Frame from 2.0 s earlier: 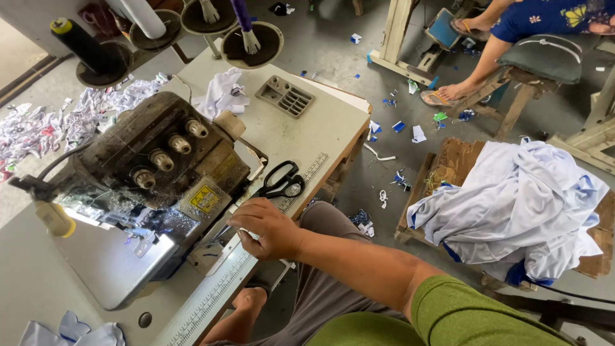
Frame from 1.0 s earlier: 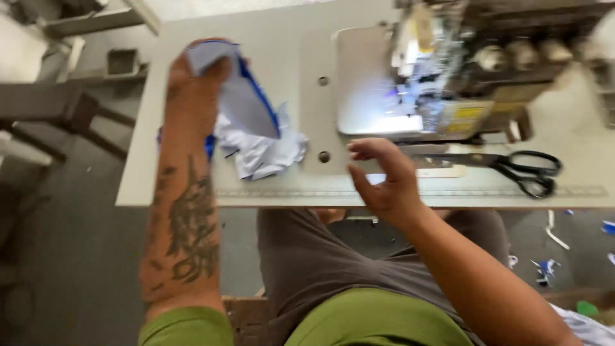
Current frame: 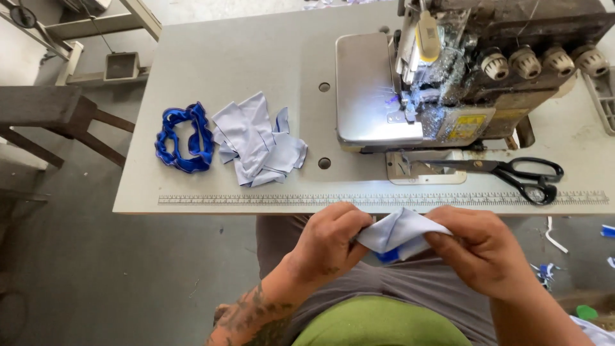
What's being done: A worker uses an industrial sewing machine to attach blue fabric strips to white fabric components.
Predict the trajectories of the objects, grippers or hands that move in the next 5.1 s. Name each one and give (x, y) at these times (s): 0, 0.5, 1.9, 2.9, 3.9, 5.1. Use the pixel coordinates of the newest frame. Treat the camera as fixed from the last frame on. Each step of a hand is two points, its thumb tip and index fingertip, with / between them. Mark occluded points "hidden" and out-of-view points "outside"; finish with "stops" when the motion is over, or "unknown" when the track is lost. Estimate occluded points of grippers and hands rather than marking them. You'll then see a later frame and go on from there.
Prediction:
blue and white fabric band: (399, 235) (419, 280) (425, 238) (422, 258) (427, 244) (396, 233)
left hand: (377, 237)/(367, 229) (405, 234)/(428, 239) (440, 253)/(416, 246) (432, 238)/(429, 249) (427, 229)/(430, 240) (380, 220)/(382, 219)
right hand: (427, 236)/(414, 237) (449, 260)/(434, 258) (437, 245)/(434, 248) (453, 261)/(445, 259) (444, 240)/(437, 235) (399, 259)/(409, 209)

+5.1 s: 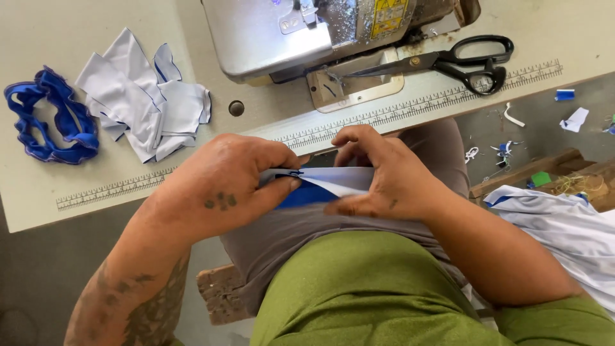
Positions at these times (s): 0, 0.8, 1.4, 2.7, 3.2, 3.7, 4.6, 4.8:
blue and white fabric band: (322, 186) (349, 192) (352, 177) (282, 73) (286, 63) (288, 41) (310, 77) (314, 71)
left hand: (295, 181)/(302, 175) (308, 203)/(308, 205) (314, 177)/(296, 180) (287, 1)/(275, 9) outside unknown
right hand: (332, 213)/(335, 151) (369, 203)/(380, 205) (391, 167)/(396, 172) (323, 116)/(318, 124) (326, 113)/(324, 127) (326, 91)/(330, 117) (346, 116)/(348, 90) (349, 151)/(361, 90)

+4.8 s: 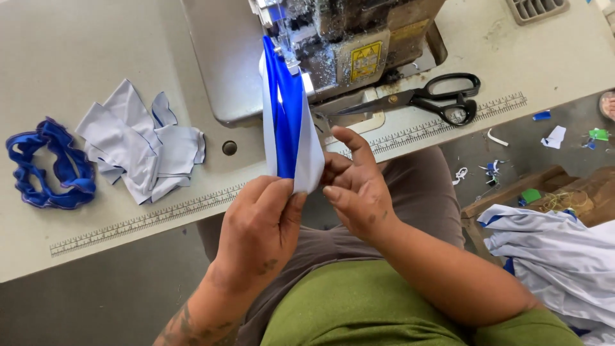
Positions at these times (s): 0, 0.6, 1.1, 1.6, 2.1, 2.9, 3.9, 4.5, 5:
blue and white fabric band: (291, 120) (283, 121) (287, 121) (289, 116) (299, 123) (272, 101) (294, 120) (292, 117) (267, 85)
left hand: (302, 194)/(293, 199) (293, 199)/(290, 200) (311, 195)/(302, 204) (318, 193)/(312, 202) (300, 117)/(284, 107) (280, 184)/(259, 135) (299, 199)/(308, 204) (247, 124)/(274, 96) (213, 162)/(245, 121)
right hand: (328, 190)/(336, 132) (330, 194)/(324, 131) (325, 222)/(330, 139) (338, 228)/(311, 174) (345, 211)/(316, 190) (326, 131)/(299, 104) (343, 226)/(317, 165) (326, 198)/(308, 173) (312, 122)/(291, 107)

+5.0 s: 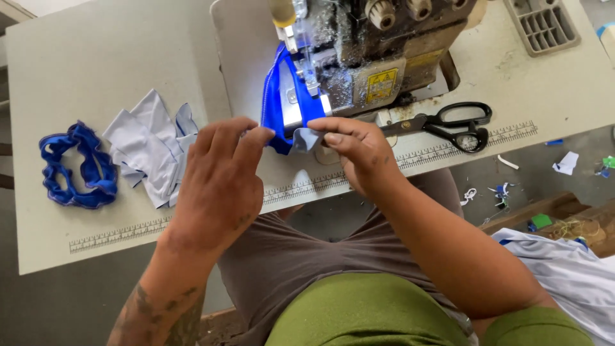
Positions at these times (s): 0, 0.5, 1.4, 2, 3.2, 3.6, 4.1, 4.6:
blue and white fabric band: (290, 104) (288, 125) (283, 91) (324, 142) (316, 128) (319, 127) (306, 103) (308, 121)
left hand: (234, 172)/(268, 137) (255, 160)/(267, 161) (281, 91)/(255, 107) (275, 150)/(294, 147) (289, 188)/(307, 190) (303, 122)/(292, 127) (290, 138)/(298, 138) (307, 182)/(305, 195)
right hand: (331, 140)/(310, 124) (339, 123)/(315, 119) (297, 127)/(295, 119) (343, 209)/(337, 201) (336, 194)/(330, 190) (335, 196)/(326, 188) (323, 152)/(312, 139) (327, 196)/(309, 190)

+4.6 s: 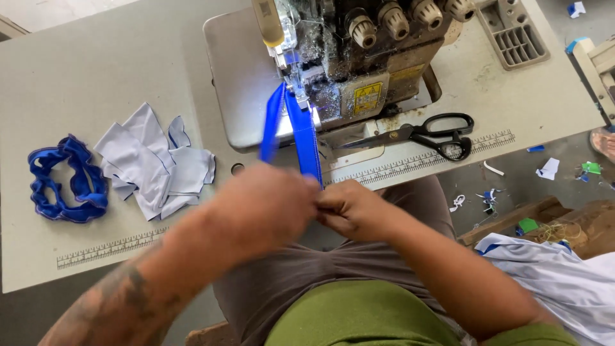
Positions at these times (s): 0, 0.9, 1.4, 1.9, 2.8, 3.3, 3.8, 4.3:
blue and white fabric band: (296, 135) (282, 103) (299, 141) (299, 143) (300, 132) (284, 104) (308, 152) (309, 153)
left hand: (296, 194)/(294, 206) (302, 160)/(278, 142) (273, 100)/(261, 89) (275, 79)/(273, 80) (238, 62)/(258, 40) (235, 50)/(239, 31) (269, 77)/(276, 75) (255, 65)/(262, 53)
right hand: (316, 207)/(298, 202) (309, 166)/(300, 170) (309, 197)/(306, 206) (313, 206)/(306, 211) (316, 199)/(304, 205) (304, 171)/(298, 177) (321, 239)/(319, 255) (325, 236)/(312, 243)

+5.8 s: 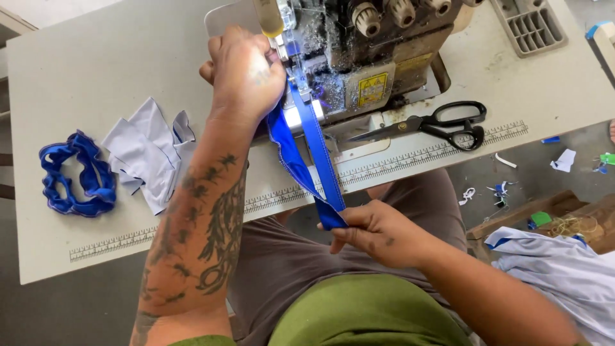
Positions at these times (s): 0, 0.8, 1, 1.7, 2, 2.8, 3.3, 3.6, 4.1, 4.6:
blue and white fabric band: (307, 149) (276, 84) (288, 117) (299, 124) (284, 97) (283, 113) (297, 122) (297, 126) (299, 130) (307, 149)
left hand: (266, 60)/(269, 68) (232, 13)/(239, 9) (255, 48)/(260, 32) (284, 68)/(279, 64) (302, 155)/(298, 150) (293, 125)/(288, 110) (275, 73)/(266, 59) (284, 74)/(274, 64) (274, 66)/(270, 59) (267, 69)/(271, 62)
right hand: (331, 233)/(327, 247) (307, 145)/(304, 160) (311, 162)/(305, 176) (318, 186)/(307, 193) (324, 185)/(320, 193) (319, 185)/(303, 185) (316, 187)/(301, 188) (315, 185)/(301, 186) (314, 188)/(308, 196) (332, 232)/(328, 248)

